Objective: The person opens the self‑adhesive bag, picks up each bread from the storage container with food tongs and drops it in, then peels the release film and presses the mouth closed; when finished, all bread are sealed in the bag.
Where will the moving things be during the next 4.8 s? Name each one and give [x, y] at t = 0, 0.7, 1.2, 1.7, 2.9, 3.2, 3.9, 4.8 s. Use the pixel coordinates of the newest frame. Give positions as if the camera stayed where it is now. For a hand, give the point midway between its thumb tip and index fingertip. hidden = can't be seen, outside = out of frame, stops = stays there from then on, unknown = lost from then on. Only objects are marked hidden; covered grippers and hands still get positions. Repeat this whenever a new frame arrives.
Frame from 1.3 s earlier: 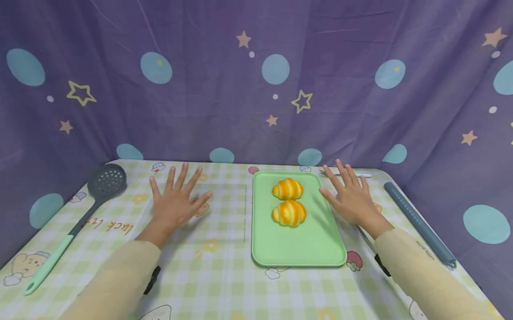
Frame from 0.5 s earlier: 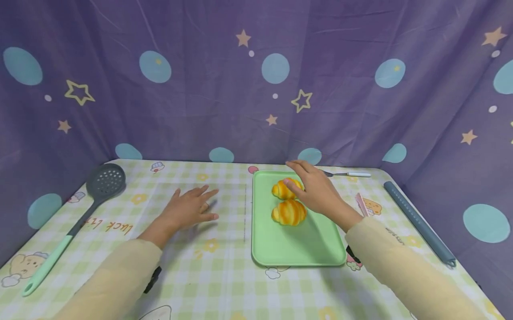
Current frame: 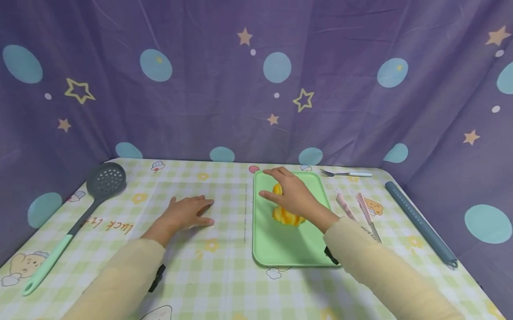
left hand: [208, 212] [207, 212] [202, 212] [201, 213] [200, 214] [201, 214] [201, 207] [195, 208]
right hand: [255, 182] [240, 193] [232, 201] [226, 212] [231, 220] stops

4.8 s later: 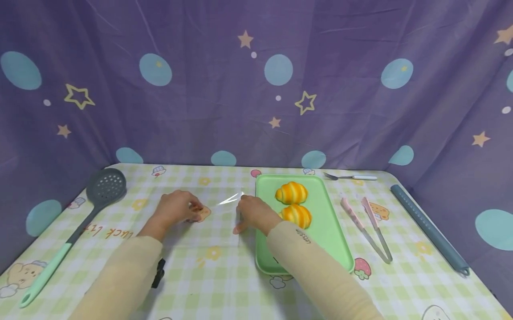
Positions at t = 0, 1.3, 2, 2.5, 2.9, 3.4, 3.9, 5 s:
left hand: [196, 214] [193, 211] [190, 214] [189, 215] [188, 214] [188, 211] [185, 205] [179, 194]

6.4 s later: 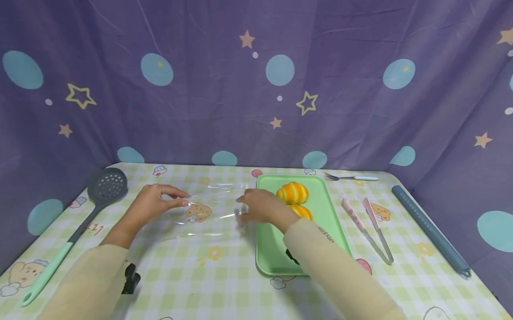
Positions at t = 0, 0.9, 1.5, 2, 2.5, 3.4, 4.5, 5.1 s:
pink-tipped food tongs: [368, 225] [368, 225] [368, 225] [368, 225] [368, 225] [371, 225] [376, 216] [371, 210]
right hand: [233, 211] [273, 192] [321, 191] [353, 198] [364, 211] [359, 224] [365, 215] [360, 213]

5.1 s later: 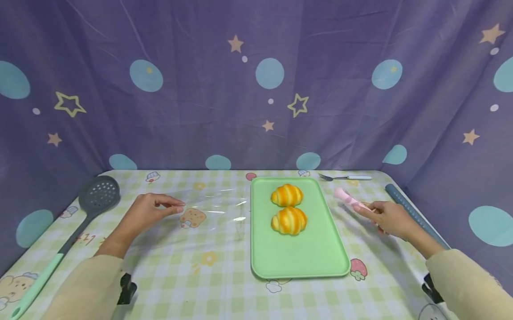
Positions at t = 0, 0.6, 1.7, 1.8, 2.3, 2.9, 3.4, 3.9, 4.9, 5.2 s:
pink-tipped food tongs: [362, 210] [353, 198] [326, 211] [324, 212] [321, 212] [318, 214] [320, 215] [320, 215] [319, 218] [316, 215]
right hand: [353, 213] [350, 200] [318, 214] [317, 215] [315, 215] [313, 217] [317, 216] [318, 217] [317, 219] [314, 216]

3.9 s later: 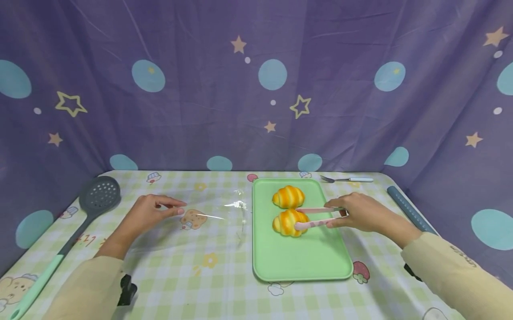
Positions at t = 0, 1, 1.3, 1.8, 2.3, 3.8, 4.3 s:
yellow-orange croissant bread: [290, 223] [291, 225] [285, 220] [260, 213] [235, 212] [203, 213] [194, 223]
pink-tipped food tongs: [323, 217] [323, 220] [320, 217] [293, 210] [267, 207] [233, 206] [223, 213]
right hand: [320, 219] [319, 221] [317, 218] [292, 211] [264, 210] [234, 208] [224, 215]

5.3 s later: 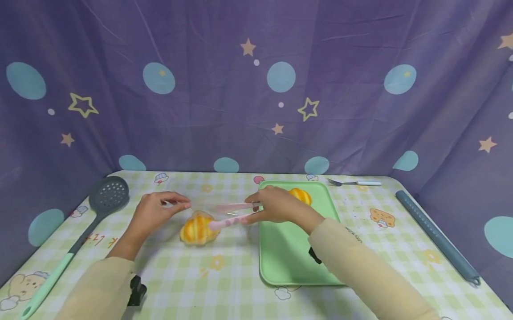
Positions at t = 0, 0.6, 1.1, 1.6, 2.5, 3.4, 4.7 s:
yellow-orange croissant bread: [298, 196] [298, 196] [298, 196] [298, 196] [298, 196] [301, 199] [279, 212]
pink-tipped food tongs: [239, 213] [267, 204] [298, 201] [319, 200] [327, 197] [326, 198] [308, 216]
right hand: [239, 214] [267, 205] [296, 202] [317, 202] [323, 198] [323, 200] [306, 217]

